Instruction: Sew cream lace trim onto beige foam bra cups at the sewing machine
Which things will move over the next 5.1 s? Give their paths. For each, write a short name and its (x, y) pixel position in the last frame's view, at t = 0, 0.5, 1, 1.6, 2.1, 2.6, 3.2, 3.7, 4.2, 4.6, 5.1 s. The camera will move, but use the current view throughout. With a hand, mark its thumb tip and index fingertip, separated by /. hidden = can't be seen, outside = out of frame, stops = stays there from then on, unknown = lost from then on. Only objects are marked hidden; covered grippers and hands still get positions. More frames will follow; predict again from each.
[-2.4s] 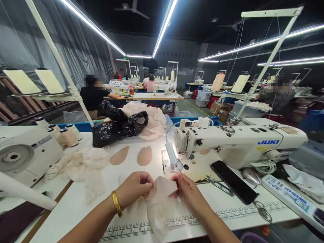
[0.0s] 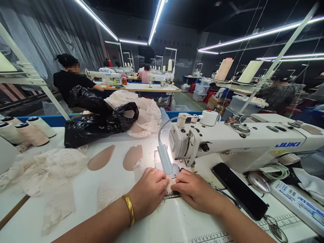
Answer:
cream lace piece: (163, 184) (165, 184) (164, 185) (163, 192) (136, 224) (155, 234) (159, 232) (161, 231) (175, 229) (167, 213) (169, 210)
beige foam bra cup piece: (170, 185) (171, 183) (170, 184) (165, 188) (149, 240) outside outside outside (175, 232) (170, 192) (171, 190)
left hand: (163, 187)/(168, 188) (166, 182)/(167, 184) (166, 177)/(166, 178) (154, 189)/(165, 188) outside (142, 211)/(150, 207) (152, 213)/(159, 205) (160, 209)/(163, 208) outside (152, 205)/(163, 213) (163, 205)/(164, 208)
right hand: (182, 187)/(174, 192) (179, 181)/(170, 181) (180, 180)/(172, 180) (167, 184)/(168, 180) (166, 212)/(168, 187) (171, 242)/(182, 195) (177, 234)/(184, 194) (190, 220)/(182, 195) (175, 205)/(170, 210) (183, 182)/(175, 189) (182, 178)/(172, 180)

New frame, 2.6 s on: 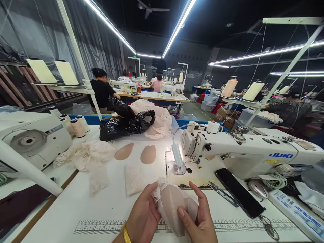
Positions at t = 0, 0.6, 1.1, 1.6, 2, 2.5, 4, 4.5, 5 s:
cream lace piece: (170, 201) (172, 200) (174, 200) (183, 202) (176, 196) (178, 195) (181, 188) (182, 180) (183, 174)
beige foam bra cup piece: (173, 206) (176, 204) (177, 204) (183, 199) (178, 182) (179, 180) (180, 175) (181, 172) (182, 169)
left hand: (162, 182)/(166, 184) (171, 182)/(173, 183) (175, 182)/(176, 185) (173, 220)/(174, 223) (164, 190)/(172, 196) (173, 191)/(174, 193) unknown
right hand: (181, 206)/(189, 183) (185, 202)/(190, 183) (195, 196)/(189, 183) (184, 188)/(179, 192) (189, 176)/(183, 180) (189, 173)/(180, 173) (190, 181)/(183, 186) (193, 175)/(186, 175) (193, 170)/(186, 169)

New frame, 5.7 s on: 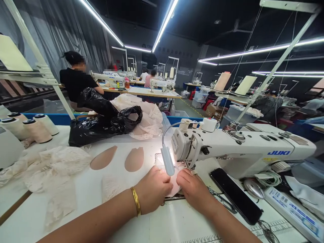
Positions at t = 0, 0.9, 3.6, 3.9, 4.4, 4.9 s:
cream lace piece: (173, 184) (173, 184) (166, 172) (154, 161) (160, 159) (160, 159)
beige foam bra cup piece: (174, 185) (172, 187) (169, 178) (156, 162) hidden hidden
cream lace piece: (113, 187) (113, 187) (113, 187) (113, 187) (114, 200) (153, 226)
left hand: (159, 194)/(162, 195) (164, 181)/(166, 187) unknown
right hand: (186, 181)/(181, 188) (187, 177)/(173, 170) (182, 182)/(173, 182) (181, 182)/(174, 182) (175, 192)/(169, 195) (166, 215)/(160, 222)

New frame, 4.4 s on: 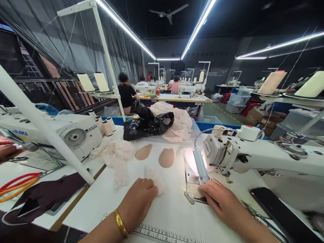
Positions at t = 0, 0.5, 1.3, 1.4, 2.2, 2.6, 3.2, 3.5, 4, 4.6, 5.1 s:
cream lace piece: (153, 182) (185, 207) (185, 217) (184, 215) (186, 206) (194, 222) (179, 172) (184, 180) (187, 184) (177, 184) (175, 177)
beige foam bra cup piece: (167, 158) (167, 158) (167, 158) (167, 158) (174, 171) (187, 224) (181, 174) (192, 185) (197, 189) (184, 186) (195, 186)
left hand: (153, 192)/(154, 200) (175, 193)/(168, 194) (184, 192)/(175, 200) (179, 186)/(169, 194) (171, 169)/(166, 170) (191, 216)/(182, 205) (173, 177)/(172, 184) (183, 190)/(186, 194) (190, 181)/(190, 189) (176, 165)/(175, 171) (189, 179)/(191, 188)
right hand: (205, 192)/(198, 193) (199, 202)/(193, 205) (209, 203)/(203, 216) (212, 200)/(205, 213) (195, 179)/(197, 192) (197, 199)/(196, 204) (203, 191)/(193, 191) (203, 188)/(198, 192) (210, 190)/(204, 193) (206, 191)/(206, 199) (207, 190)/(207, 198)

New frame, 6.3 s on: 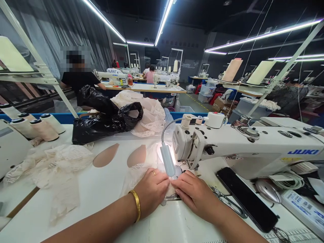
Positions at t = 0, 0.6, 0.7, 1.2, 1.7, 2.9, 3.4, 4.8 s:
cream lace piece: (147, 181) (155, 176) (155, 175) (157, 173) (157, 174) (147, 230) (151, 229) (160, 215)
beige foam bra cup piece: (170, 188) (172, 184) (172, 183) (171, 180) (169, 181) (151, 235) (156, 233) (166, 217)
left hand: (166, 184)/(169, 187) (171, 182)/(169, 180) (172, 185)/(167, 181) (170, 177)/(167, 177) (171, 176)/(168, 175) (142, 227)/(152, 213) (138, 206)/(143, 208) (153, 201)/(165, 191)
right hand: (179, 188)/(173, 189) (181, 184)/(174, 183) (181, 184)/(174, 183) (181, 182)/(174, 179) (181, 183)/(176, 186) outside/(185, 194) (169, 224)/(177, 193) (175, 225)/(185, 189)

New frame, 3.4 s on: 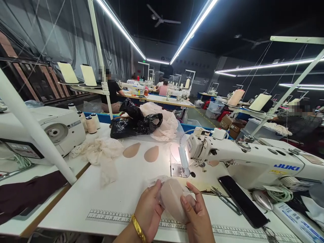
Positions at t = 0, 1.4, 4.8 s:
cream lace piece: (171, 196) (178, 188) (182, 193)
beige foam bra cup piece: (174, 199) (182, 190) (186, 180)
left hand: (166, 177)/(167, 182) (178, 172)/(182, 173) unknown
right hand: (184, 194)/(187, 182) (188, 195)/(194, 181) (196, 177)/(190, 181)

